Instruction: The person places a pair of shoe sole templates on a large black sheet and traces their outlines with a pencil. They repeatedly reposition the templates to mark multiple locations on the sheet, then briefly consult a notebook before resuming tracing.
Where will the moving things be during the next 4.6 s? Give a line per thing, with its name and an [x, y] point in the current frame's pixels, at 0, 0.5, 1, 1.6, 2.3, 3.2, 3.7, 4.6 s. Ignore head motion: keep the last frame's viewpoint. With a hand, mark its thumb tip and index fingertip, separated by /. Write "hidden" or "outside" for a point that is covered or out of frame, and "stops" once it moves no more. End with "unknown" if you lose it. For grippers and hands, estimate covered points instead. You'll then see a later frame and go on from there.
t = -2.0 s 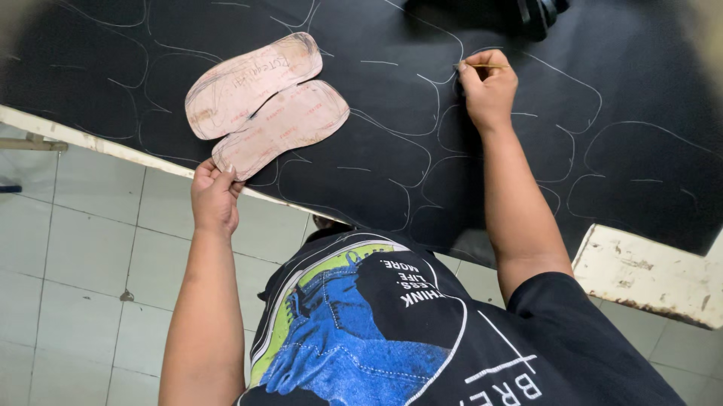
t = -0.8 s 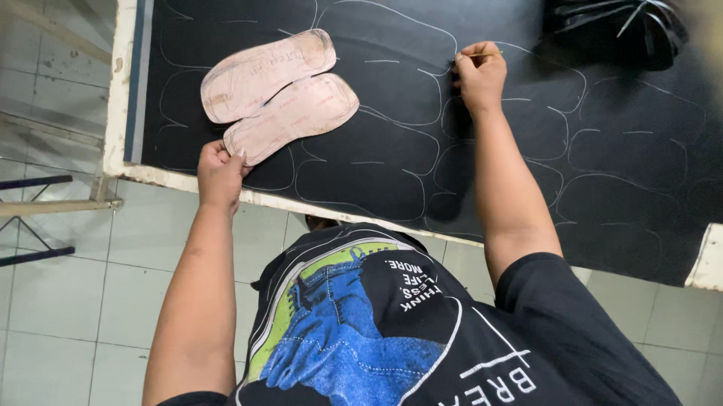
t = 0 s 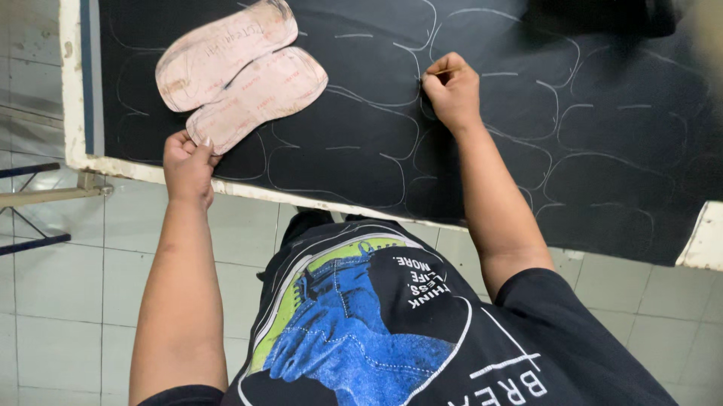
pair of pink shoe sole templates: [242, 74] [244, 71] [247, 75] [228, 73] [183, 40] [182, 46] [180, 46] [181, 53]
thin yellow pencil: [443, 72] [446, 137] [448, 166] [437, 173] [315, 6] [312, 27] [317, 49] [294, 142]
left hand: [208, 138]/[195, 129] [211, 136]/[199, 126] [216, 136]/[203, 125] [206, 138]/[194, 127] [152, 108]/[145, 101] [149, 112]/[143, 106] [148, 111]/[140, 105] [145, 108]/[138, 101]
right hand: [426, 75]/[431, 75] [426, 137]/[431, 137] [428, 169]/[432, 167] [417, 176]/[421, 174] [295, 4]/[301, 0] [296, 34]/[300, 32] [299, 60]/[304, 59] [283, 151]/[281, 149]

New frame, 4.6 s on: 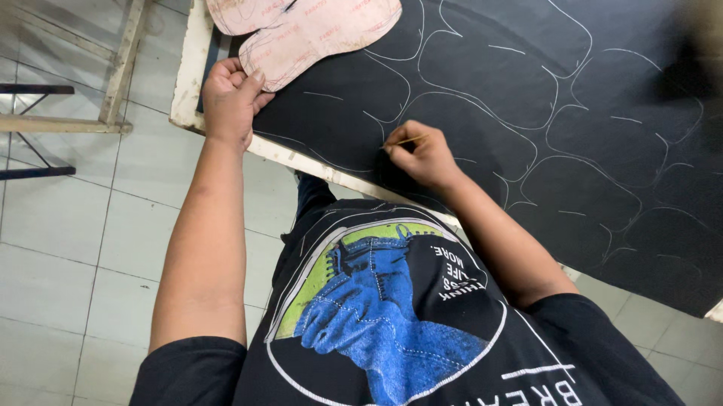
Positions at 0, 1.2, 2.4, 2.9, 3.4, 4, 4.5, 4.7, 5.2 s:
pair of pink shoe sole templates: [300, 16] outside outside stops
thin yellow pencil: [407, 141] [499, 153] hidden [663, 296] [665, 298] [662, 297] [655, 296] [658, 296] [661, 294]
large black sheet: [514, 96] [514, 96] [536, 119] [538, 120] [543, 114] [539, 116] [538, 119] [541, 114] [546, 107]
left hand: [259, 71]/[250, 60] outside [225, 64]/[209, 70] [267, 115]/[254, 108] [269, 113]/[253, 101] [281, 129]/[254, 104] [282, 130]/[257, 108] [282, 129]/[258, 108] [285, 125]/[263, 114]
right hand: [393, 147]/[392, 145] [509, 148]/[499, 130] [619, 277]/[625, 290] [649, 276]/[646, 287] [650, 274]/[647, 282] [647, 276]/[646, 285] [641, 274]/[640, 286] stops

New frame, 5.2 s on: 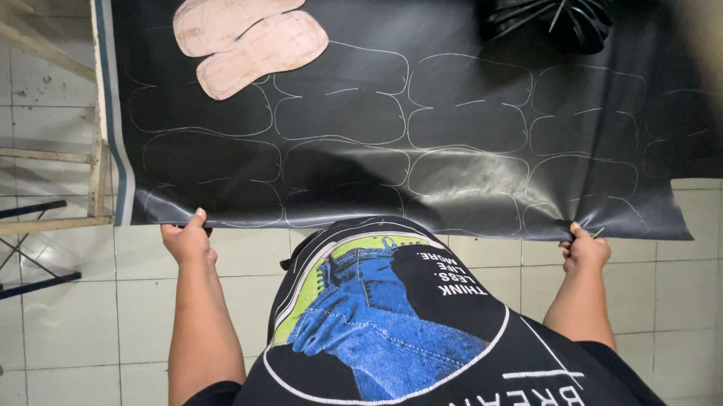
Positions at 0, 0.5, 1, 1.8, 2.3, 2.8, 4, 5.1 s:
pair of pink shoe sole templates: [249, 36] [249, 36] [249, 29] [247, 31] [248, 30] [250, 34] [245, 25] outside
thin yellow pencil: [598, 232] [588, 235] [509, 37] outside outside [551, 30] [353, 20] hidden
large black sheet: [407, 118] [401, 104] [407, 49] [378, 35] [394, 29] [394, 29] [394, 29] [388, 50]
tied bundle of black cut pieces: [548, 20] [548, 20] outside outside outside outside outside hidden
left hand: [202, 211]/[182, 209] [202, 212]/[179, 217] [261, 114]/[224, 92] [278, 127]/[241, 100] [261, 106]/[238, 87] [261, 112]/[235, 88] [260, 101]/[236, 70] [152, 111]/[130, 100]
right hand: [573, 221]/[583, 233] [569, 222]/[586, 235] [498, 45]/[505, 29] outside outside [527, 20]/[528, 18] [333, 27]/[333, 29] [349, 44]/[366, 36]

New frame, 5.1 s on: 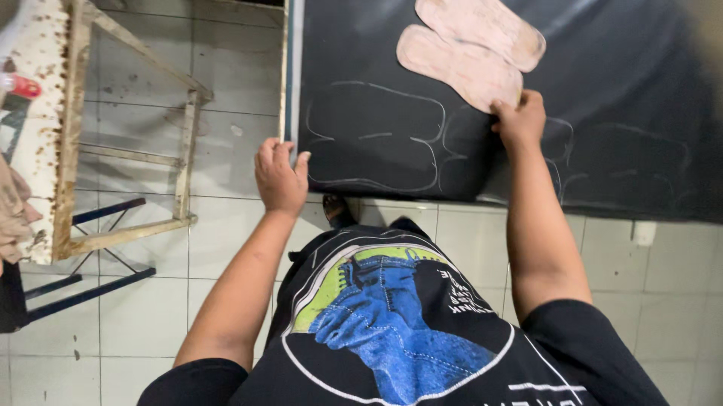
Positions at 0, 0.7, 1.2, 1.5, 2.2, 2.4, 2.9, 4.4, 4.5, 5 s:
pair of pink shoe sole templates: [470, 47] [479, 117] [470, 116] [470, 114] [472, 112] [469, 111] [463, 114] [478, 102] [479, 102] [486, 107]
large black sheet: [520, 101] [513, 149] [501, 147] [500, 146] [478, 142] [479, 141] [481, 154] [506, 114] [511, 109] [488, 74]
left hand: [307, 156]/[289, 144] [304, 170]/[275, 132] [331, 167]/[341, 119] [347, 176]/[341, 117] [342, 174]/[335, 117] [344, 175]/[337, 118] [344, 176]/[336, 119] [355, 175]/[350, 117] [356, 176]/[349, 117] [332, 174]/[345, 132]
right hand: [496, 101]/[514, 94] [497, 164]/[515, 156] [493, 161]/[519, 152] [492, 164]/[517, 156] [490, 165]/[516, 155] [490, 164]/[514, 154] [487, 163]/[512, 155] [498, 159]/[524, 148] [498, 158]/[526, 148] [503, 158]/[529, 151]

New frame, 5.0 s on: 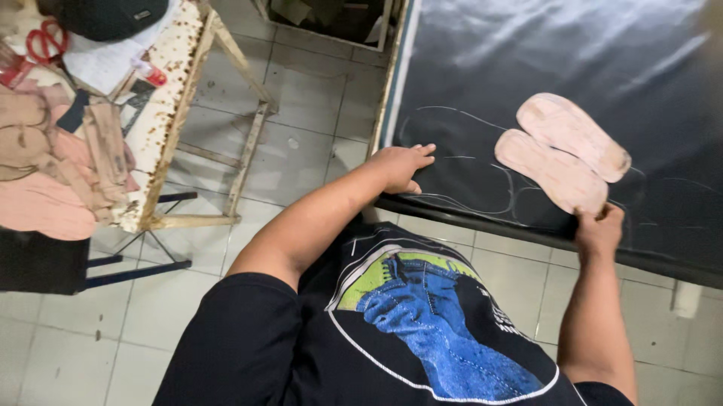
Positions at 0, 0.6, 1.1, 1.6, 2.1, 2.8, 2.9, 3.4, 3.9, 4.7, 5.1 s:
pair of pink shoe sole templates: [563, 153] [496, 110] [447, 80] [460, 92] [462, 89] [467, 91] [468, 91] [467, 91] [465, 89] [420, 62] [420, 62]
thin yellow pencil: hidden hidden [489, 145] hidden hidden [503, 147] [503, 148] [501, 147] hidden hidden hidden
large black sheet: [571, 124] [534, 124] stops
dark waist bag: [111, 14] [111, 14] [111, 14] outside outside outside outside outside outside stops
left hand: [414, 194]/[432, 158] [414, 187]/[429, 164] [393, 133]/[397, 116] [152, 31]/outside [122, 31]/[120, 18] outside outside outside [90, 88]/[68, 71] [157, 98]/[148, 78] [158, 102]/[143, 75]
right hand: [577, 201]/[602, 198] [524, 163]/[539, 160] [472, 145]/[488, 143] [483, 144]/[506, 144] [484, 140]/[504, 144] [488, 143]/[513, 145] [489, 143]/[512, 146] [487, 141]/[507, 147] [486, 138]/[508, 142] [412, 67]/[426, 57] [216, 87]/[213, 77]

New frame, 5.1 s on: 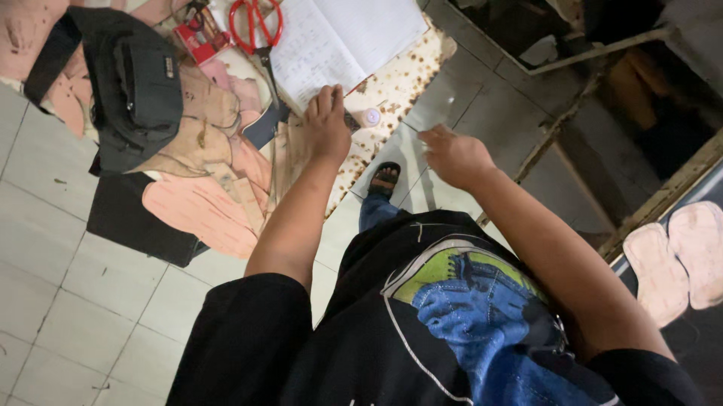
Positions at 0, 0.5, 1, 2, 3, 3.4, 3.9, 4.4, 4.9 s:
left hand: [340, 120]/[338, 87] [342, 115]/[337, 74] [342, 112]/[335, 69] [349, 115]/[337, 76] [351, 117]/[338, 78] stops
right hand: [429, 154]/[423, 132] [407, 141]/[403, 91] [415, 157]/[412, 115] [431, 166]/[431, 127] [432, 168]/[435, 130] [432, 167]/[435, 129] [435, 169]/[439, 130] [436, 172]/[441, 135] [437, 172]/[442, 136]

